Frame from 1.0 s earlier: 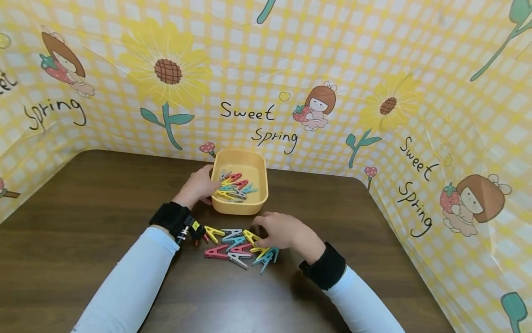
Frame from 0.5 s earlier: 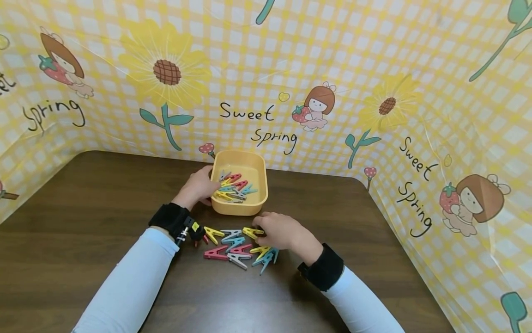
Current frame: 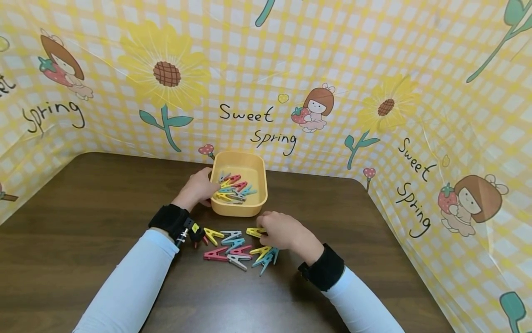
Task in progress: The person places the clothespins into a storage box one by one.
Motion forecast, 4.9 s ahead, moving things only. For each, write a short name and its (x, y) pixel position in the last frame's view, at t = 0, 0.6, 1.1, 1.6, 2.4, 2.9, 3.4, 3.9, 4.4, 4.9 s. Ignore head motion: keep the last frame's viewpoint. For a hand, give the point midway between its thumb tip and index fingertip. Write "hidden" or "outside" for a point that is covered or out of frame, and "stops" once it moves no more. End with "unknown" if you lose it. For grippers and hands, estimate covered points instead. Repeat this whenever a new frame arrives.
yellow clothespin: (256, 232) (262, 224) (265, 211) (262, 186) (251, 197) stops
right hand: (252, 235) (259, 226) (262, 211) (258, 185) (249, 194) (245, 192) (252, 190) (266, 228) (268, 252) (267, 257)

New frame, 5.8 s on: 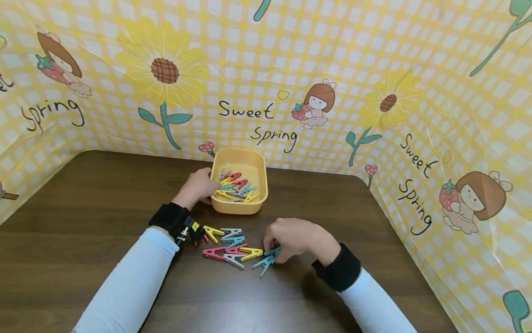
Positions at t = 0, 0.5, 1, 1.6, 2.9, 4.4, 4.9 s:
teal clothespin: (273, 252) (273, 247) (274, 228) (259, 163) (241, 182) (245, 177) (245, 177)
right hand: (264, 258) (265, 251) (262, 231) (252, 163) (236, 172) (244, 195) (252, 242)

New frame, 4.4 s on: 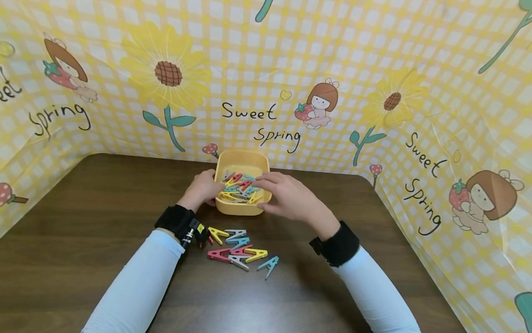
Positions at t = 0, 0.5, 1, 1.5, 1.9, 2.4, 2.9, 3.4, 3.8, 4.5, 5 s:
teal clothespin: (269, 265) (269, 265) (269, 265) (270, 266) (269, 266) (269, 262) (271, 226) (259, 160) (255, 179) stops
right hand: (248, 196) (256, 243) (259, 266) (257, 274) (257, 273) (256, 267) (257, 227) (248, 159) (245, 165) (244, 165) (248, 154)

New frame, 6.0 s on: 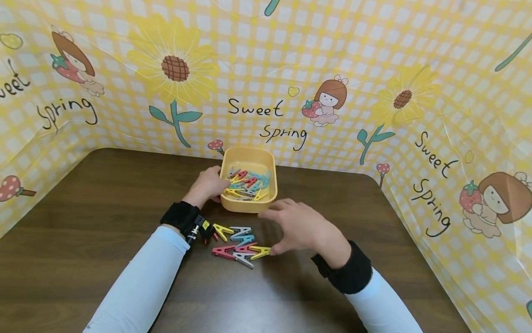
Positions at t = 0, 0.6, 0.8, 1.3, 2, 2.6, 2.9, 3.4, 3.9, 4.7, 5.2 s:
yellow clothespin: (261, 252) (259, 251) (257, 252) (259, 249) (262, 239) (265, 234) (269, 207) (261, 159) (258, 166) (258, 170) (258, 170)
right hand: (255, 231) (250, 254) (251, 254) (254, 252) (255, 242) (258, 237) (260, 208) (253, 161) (251, 163) (252, 161) (255, 150)

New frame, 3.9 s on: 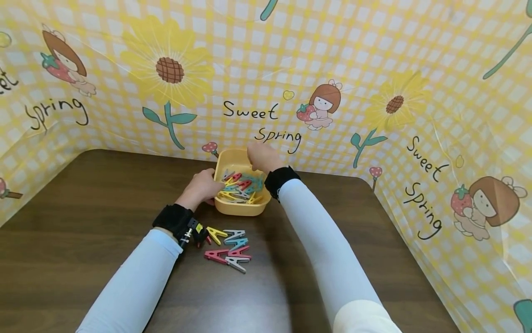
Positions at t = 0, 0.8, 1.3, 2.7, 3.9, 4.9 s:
gray clothespin: (234, 234) (234, 234) (234, 234) (234, 233) (239, 228) (256, 184)
right hand: (246, 166) (246, 163) (250, 152) (226, 233) (231, 231) (246, 185)

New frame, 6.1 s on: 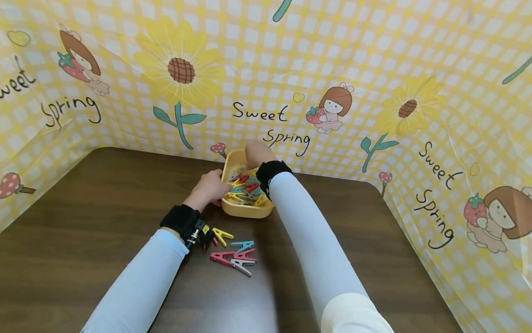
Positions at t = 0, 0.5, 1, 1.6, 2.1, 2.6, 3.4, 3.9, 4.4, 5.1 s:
red clothespin: (214, 240) (214, 240) (214, 240) (214, 240) (214, 240) (214, 240) (210, 236) (203, 242) (203, 244) (232, 194)
left hand: (220, 182) (221, 182) (220, 181) (220, 180) (220, 177) (225, 173) (201, 239) (198, 244) (199, 245) (228, 196)
right hand: (243, 162) (241, 157) (272, 156) (265, 185) stops

